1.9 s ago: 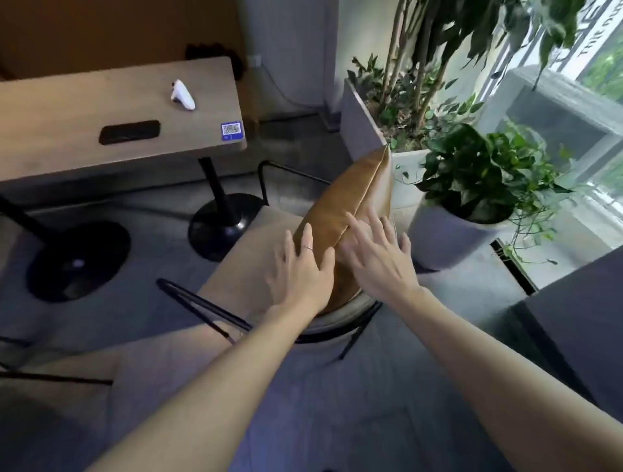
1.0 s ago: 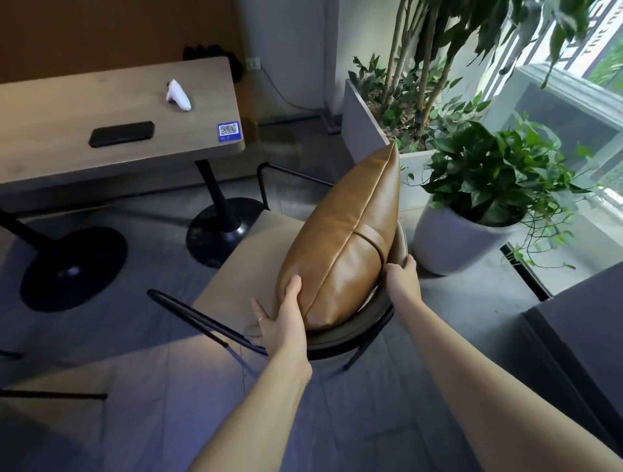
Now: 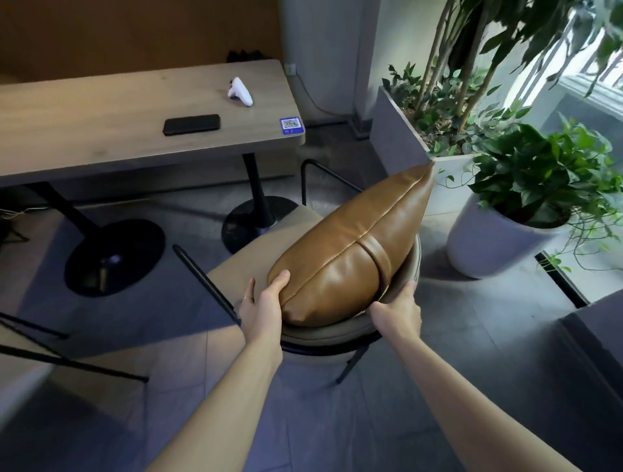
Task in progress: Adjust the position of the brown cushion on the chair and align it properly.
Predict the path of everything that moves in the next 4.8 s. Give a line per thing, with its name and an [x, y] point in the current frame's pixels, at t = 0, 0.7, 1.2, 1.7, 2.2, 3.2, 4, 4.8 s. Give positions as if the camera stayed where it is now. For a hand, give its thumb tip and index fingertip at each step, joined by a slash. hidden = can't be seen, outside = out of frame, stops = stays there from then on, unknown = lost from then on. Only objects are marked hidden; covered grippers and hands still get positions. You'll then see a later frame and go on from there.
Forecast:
brown leather cushion: [349, 251] [269, 249] [250, 239] [244, 234] [225, 232] [225, 237] [212, 220] [206, 222]
beige chair with black metal frame: [297, 282] [253, 287] [250, 283] [245, 282] [237, 282] [247, 291] [239, 280] [240, 283]
left hand: [285, 267]/[254, 271] [180, 245]/[167, 245] [223, 250]/[200, 201] [260, 255]/[239, 207] [245, 249]/[220, 204] [276, 248]/[255, 199] [271, 221]/[247, 180] [303, 216]/[277, 175]
right hand: [379, 310]/[415, 280] [252, 302]/[317, 291] [264, 305]/[298, 303] [220, 289]/[244, 315] [241, 284]/[256, 315] [269, 279]/[312, 274] [269, 249]/[318, 249] [284, 242]/[313, 236]

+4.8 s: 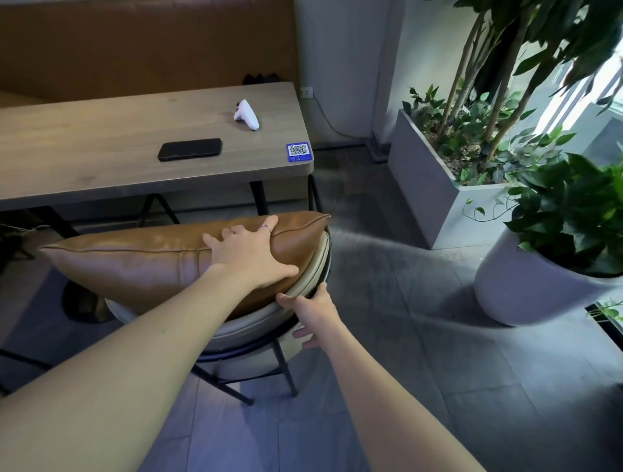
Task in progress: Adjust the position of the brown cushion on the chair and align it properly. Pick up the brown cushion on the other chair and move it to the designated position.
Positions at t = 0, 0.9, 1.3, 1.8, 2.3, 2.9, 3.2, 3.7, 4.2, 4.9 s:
brown leather cushion: [190, 263] [207, 258] [188, 306] stops
beige chair with black metal frame: [234, 326] [244, 320] [249, 299] stops
left hand: [301, 266]/[273, 213] [263, 271]/[256, 221] [74, 207]/[82, 158] unknown
right hand: [277, 296]/[315, 285] [278, 299]/[303, 298] [142, 213]/[185, 197] unknown

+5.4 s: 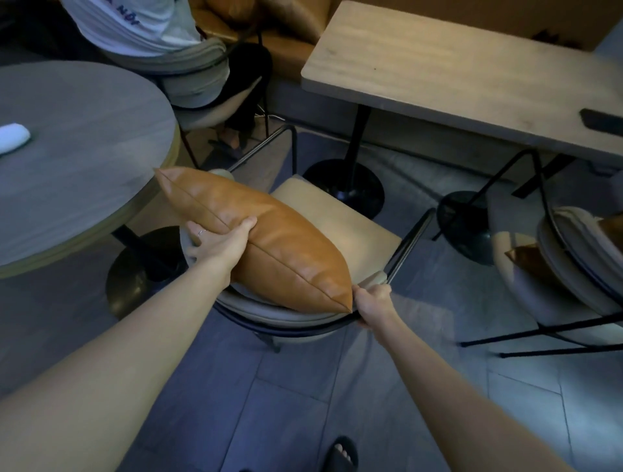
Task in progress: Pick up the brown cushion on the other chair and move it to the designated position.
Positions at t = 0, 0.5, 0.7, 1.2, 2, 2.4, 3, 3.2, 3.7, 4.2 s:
orange-brown leather cushion: [263, 241] [321, 200] [343, 190] [346, 190] [375, 191] [378, 191] [383, 195] stops
beige chair with black metal frame: [311, 258] [336, 235] [343, 229] [342, 232] [366, 232] [369, 235] [373, 240] stops
left hand: [256, 214]/[188, 223] [326, 181]/[259, 185] [342, 172]/[280, 179] [318, 158]/[275, 179] [303, 148]/[289, 171] [306, 140]/[294, 167] [305, 149]/[290, 171] [305, 149]/[291, 172] [300, 155]/[287, 176] [302, 155]/[292, 175]
right hand: [346, 287]/[377, 290] [399, 221]/[417, 226] [416, 208]/[423, 211] [397, 222]/[413, 233] [351, 224]/[383, 239] [332, 213]/[367, 240] [311, 198]/[318, 226] [314, 205]/[322, 227] [308, 208]/[321, 230] [312, 211]/[324, 233]

